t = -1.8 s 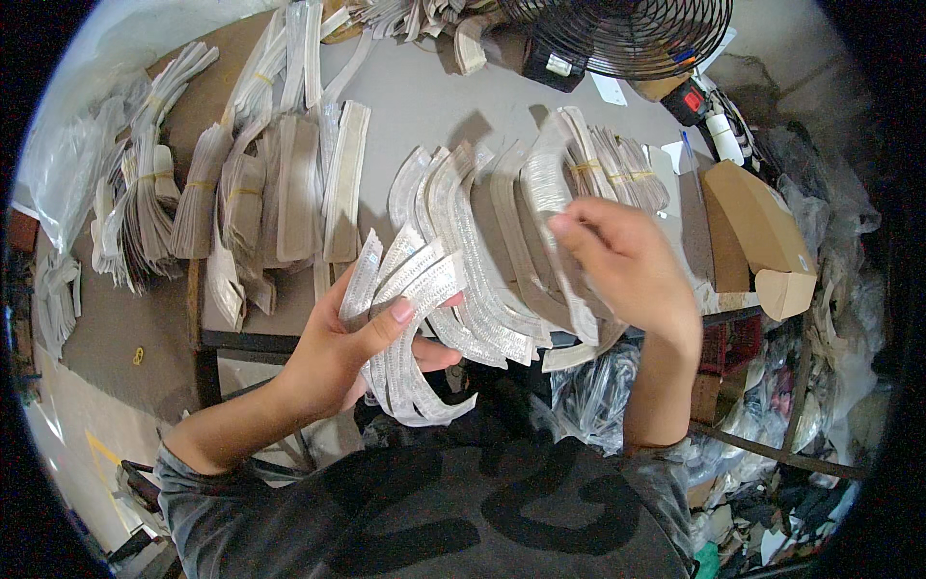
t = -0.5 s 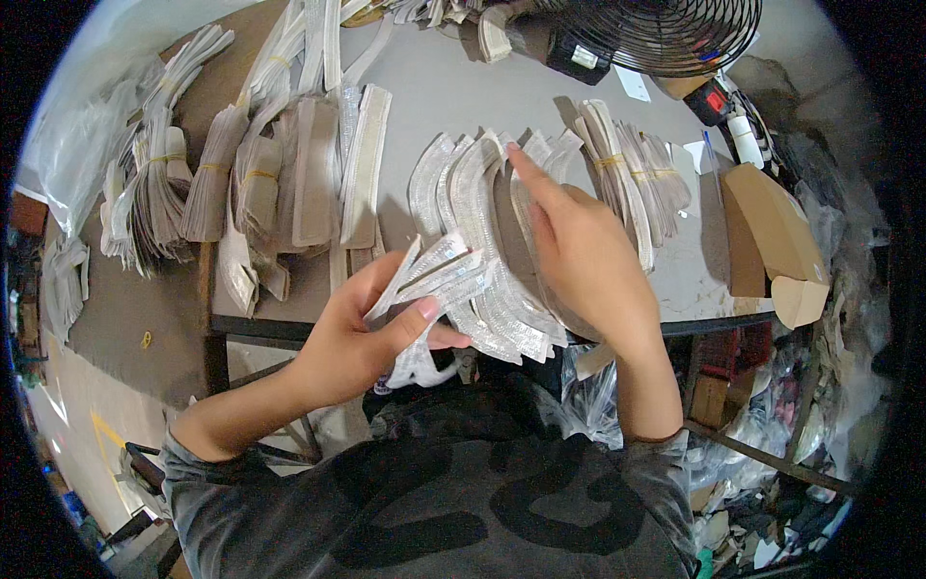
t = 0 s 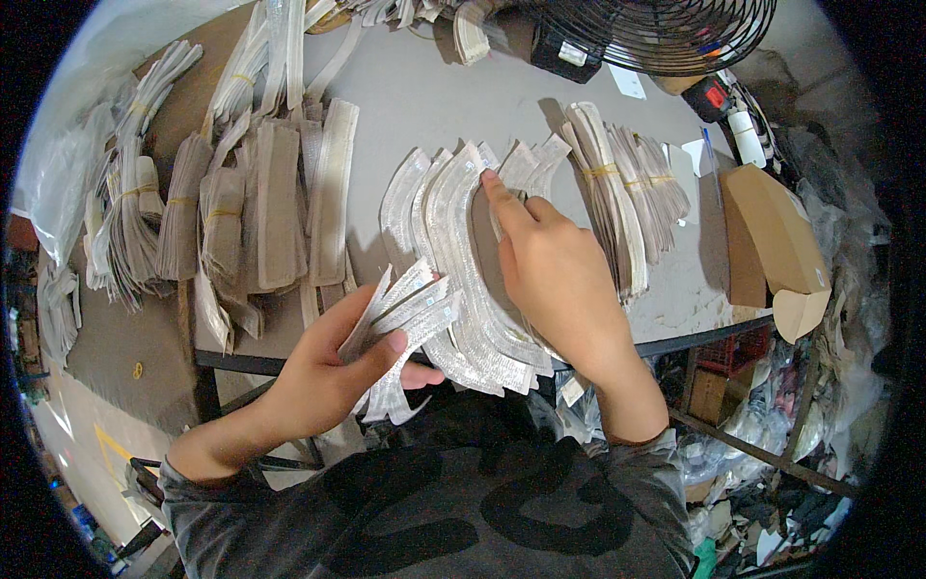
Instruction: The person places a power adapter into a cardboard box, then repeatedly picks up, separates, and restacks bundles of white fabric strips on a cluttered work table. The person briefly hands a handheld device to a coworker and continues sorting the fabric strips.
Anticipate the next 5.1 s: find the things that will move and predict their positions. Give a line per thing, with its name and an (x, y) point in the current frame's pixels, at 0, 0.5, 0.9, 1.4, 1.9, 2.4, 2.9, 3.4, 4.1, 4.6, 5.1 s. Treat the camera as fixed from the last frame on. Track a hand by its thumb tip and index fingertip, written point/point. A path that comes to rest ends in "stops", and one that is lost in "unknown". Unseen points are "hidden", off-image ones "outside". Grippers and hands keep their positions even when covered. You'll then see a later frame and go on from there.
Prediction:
handful of curved white fabric strips: (398, 321) (396, 316) (393, 314) (396, 322) (403, 365) (406, 346) (399, 326) (392, 320) (390, 316) (340, 277) (334, 280)
curved white fabric strip: (466, 261) (466, 261) (466, 261) (551, 365) (537, 404) (681, 395) (695, 377) (589, 244) (599, 308) hidden hidden
curved white fabric strip: hidden hidden hidden hidden (490, 339) (754, 416) (720, 387) (498, 245) (525, 246) stops
curved white fabric strip: hidden hidden hidden hidden hidden (433, 360) (409, 343) (400, 341) (400, 338) (380, 313) (422, 279)
curved white fabric strip: hidden hidden hidden hidden hidden (441, 316) (419, 288) (409, 281) (405, 275) (352, 245) (346, 245)
left hand: (403, 337)/(418, 281) (394, 331)/(410, 285) (394, 330)/(412, 284) (403, 338)/(420, 288) (425, 379)/(444, 333) (420, 365)/(427, 315) (406, 335)/(412, 283) (404, 330)/(405, 284) (398, 333)/(398, 274) (336, 279)/(355, 250) (328, 285)/(342, 252)
right hand: (516, 240)/(498, 179) (517, 237)/(495, 179) (534, 220)/(506, 171) (528, 284)/(502, 285) (562, 343)/(566, 327) (845, 376)/(854, 341) (835, 326)/(813, 314) (508, 127)/(508, 141) (482, 206)/(480, 226) (477, 238)/(469, 235) (425, 142)/(421, 138)

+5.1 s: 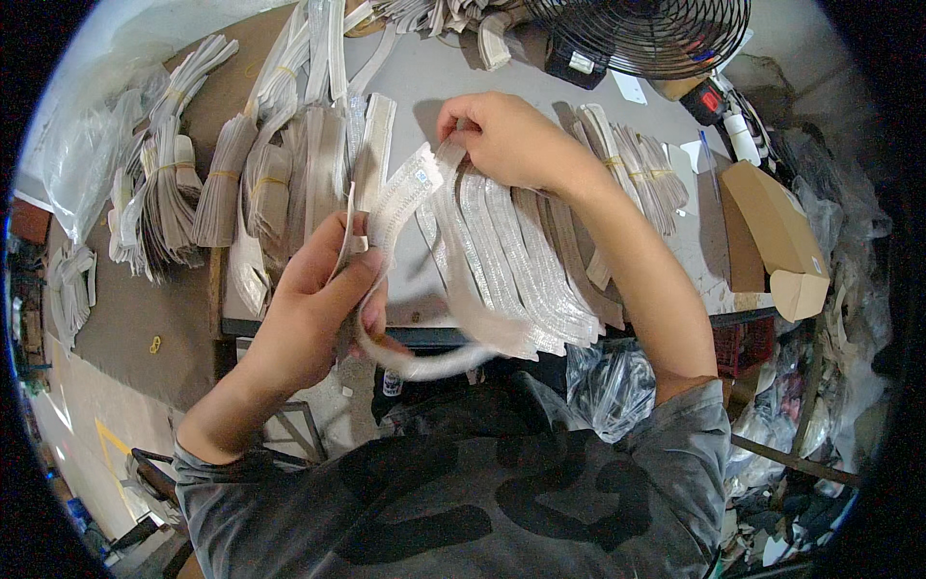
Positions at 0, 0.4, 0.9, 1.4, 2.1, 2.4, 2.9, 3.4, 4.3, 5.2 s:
handful of curved white fabric strips: (373, 249) (380, 248) (415, 291) (443, 325) (461, 299) (439, 296) (387, 214) (397, 231) (437, 329) (425, 319)
curved white fabric strip: (451, 253) (461, 262) (448, 211) (410, 218) (434, 223) (420, 244) stops
curved white fabric strip: (386, 217) (394, 226) hidden hidden hidden hidden hidden hidden (475, 317) (467, 336)
left hand: (370, 251)/(381, 226) (382, 261)/(397, 231) (441, 310)/(480, 278) (414, 296)/(441, 295) (415, 283)/(484, 262) (383, 291)/(458, 263) (365, 185)/(427, 194) (387, 210)/(427, 203) (467, 346)/(464, 295) (460, 319)/(492, 314)
right hand: (453, 137)/(449, 135) (469, 132)/(463, 116) (534, 297)/(511, 267) (527, 295)/(506, 267) (522, 294)/(510, 258) (525, 294)/(516, 258) (585, 289)/(578, 254) (604, 262)/(586, 219) (575, 338)/(565, 296) (539, 313)/(522, 317)

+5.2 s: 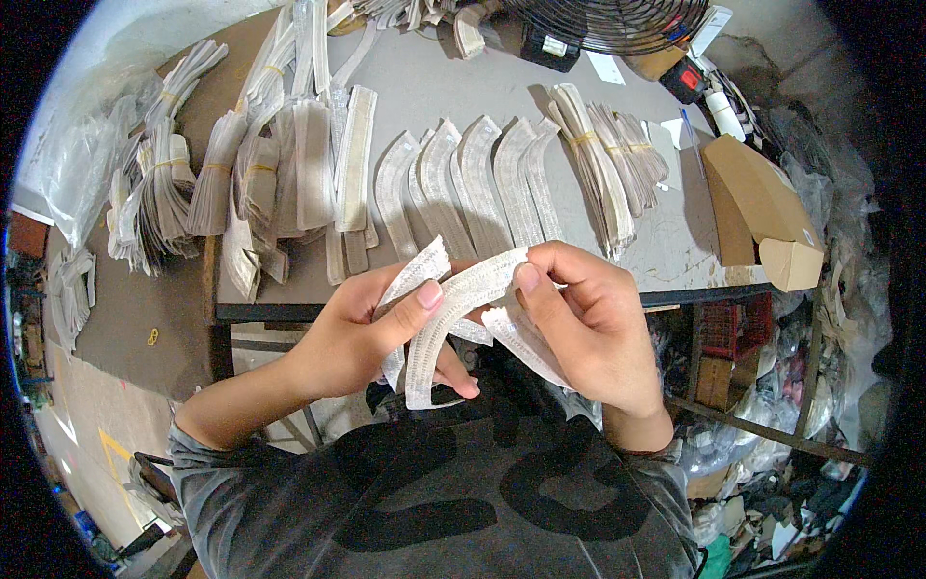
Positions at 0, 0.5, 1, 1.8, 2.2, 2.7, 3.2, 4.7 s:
handful of curved white fabric strips: (405, 289) (402, 297) (398, 295) (470, 353) (467, 369) (447, 340) (436, 325) (386, 308)
curved white fabric strip: (521, 342) (503, 351) (498, 362) hidden hidden hidden hidden hidden
curved white fabric strip: (446, 304) (436, 292) (431, 289) (603, 367) (758, 315) (633, 174) (561, 194) (548, 173)
left hand: (436, 285)/(472, 286) (460, 323)/(458, 285) (464, 330)/(447, 296) (444, 392)/(478, 373) (454, 369)/(485, 367) (424, 327)/(459, 320) (407, 299)/(437, 292) (364, 252)/(383, 255)
right hand: (514, 277)/(499, 283) (502, 281)/(480, 288) (486, 300)/(480, 280) (681, 360)/(682, 330) (795, 237)/(774, 216) (636, 129)/(620, 124) (565, 137)/(574, 123) (565, 211)/(566, 203)

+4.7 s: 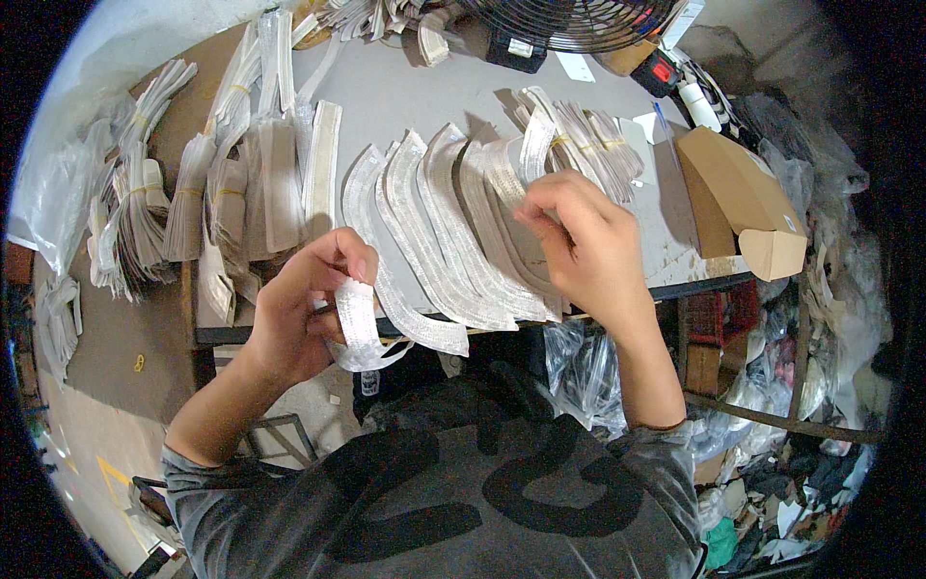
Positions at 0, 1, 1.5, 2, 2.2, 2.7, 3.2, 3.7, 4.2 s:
handful of curved white fabric strips: (359, 326) (357, 324) (358, 322) (349, 320) (336, 316) (330, 313) (349, 318) (357, 323) (309, 324)
curved white fabric strip: (514, 181) (541, 216) (534, 198) stops
left hand: (333, 272)/(352, 274) (331, 266)/(348, 271) (333, 253)/(344, 269) (323, 259)/(330, 264) (310, 258)/(325, 253) (307, 264)/(334, 249) (349, 250)/(383, 244) (379, 238)/(383, 226) (312, 274)/(298, 199)
right hand: (534, 216)/(535, 208) (569, 229)/(571, 214) (546, 222)/(557, 194) (509, 238)/(493, 219) (490, 259)/(464, 230) (439, 295)/(404, 266) (370, 336)/(367, 338) (386, 307)/(390, 305) (301, 355)/(329, 346)

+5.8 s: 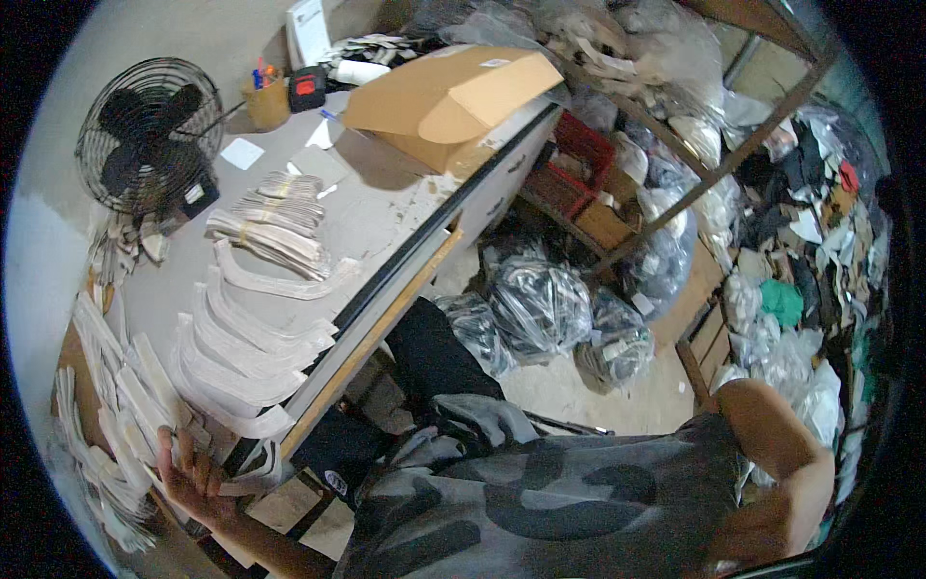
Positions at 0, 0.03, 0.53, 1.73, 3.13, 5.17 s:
handful of curved white fabric strips: (258, 478) (261, 478) (299, 494) (403, 475) hidden outside
wooden desk drawer: (373, 336) (373, 336) (373, 336) (353, 406) (316, 446) (316, 446)
left hand: (164, 451)/(167, 437) (164, 454)/(169, 444) (227, 528)/(232, 524) (326, 449)/(333, 455) unknown
right hand: (666, 457)/(654, 406) (663, 455)/(649, 403) (313, 102)/(328, 68) (301, 90)/(312, 52) (421, 309)/(387, 304) unknown

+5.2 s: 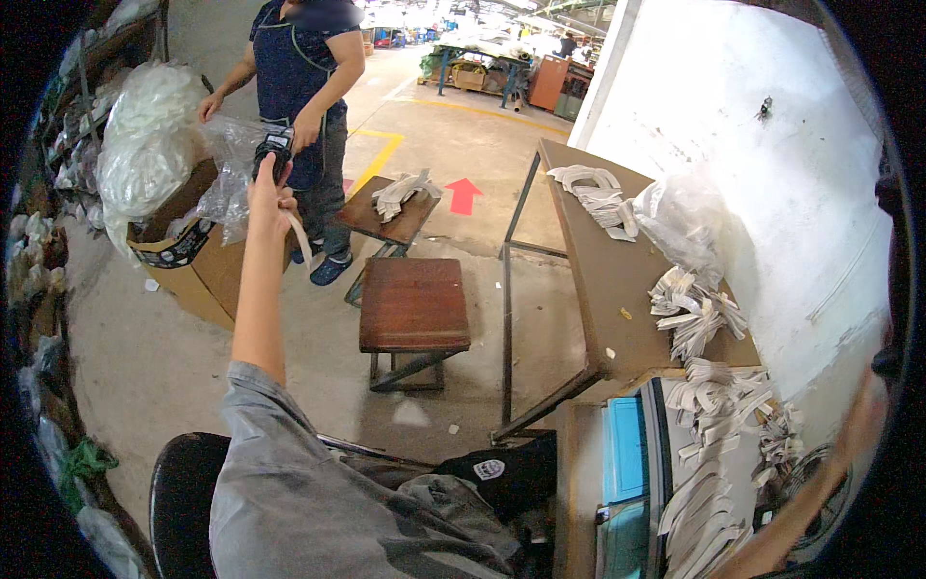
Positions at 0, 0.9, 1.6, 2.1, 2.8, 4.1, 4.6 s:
handful of curved white fabric strips: (298, 234) (336, 250) (373, 274) (396, 288) (393, 293) (720, 522) (711, 515)
black and red battery pack: hidden (365, 162) (368, 181) (391, 198) (377, 187) hidden hidden
black handheld device: (273, 155) (339, 164) (411, 213) (411, 213) hidden hidden hidden
left hand: (273, 153)/(276, 163) (322, 157)/(339, 173) (356, 182)/(388, 194) (374, 192)/(408, 205) (391, 219)/(357, 195) (733, 520)/(745, 501) (731, 498)/(730, 499)
right hand: (848, 317)/(887, 290) (372, 198)/(376, 141) (433, 194)/(427, 140) (549, 153)/(532, 85) (668, 371)/(670, 326) (698, 544)/(693, 544) (699, 538)/(698, 539)

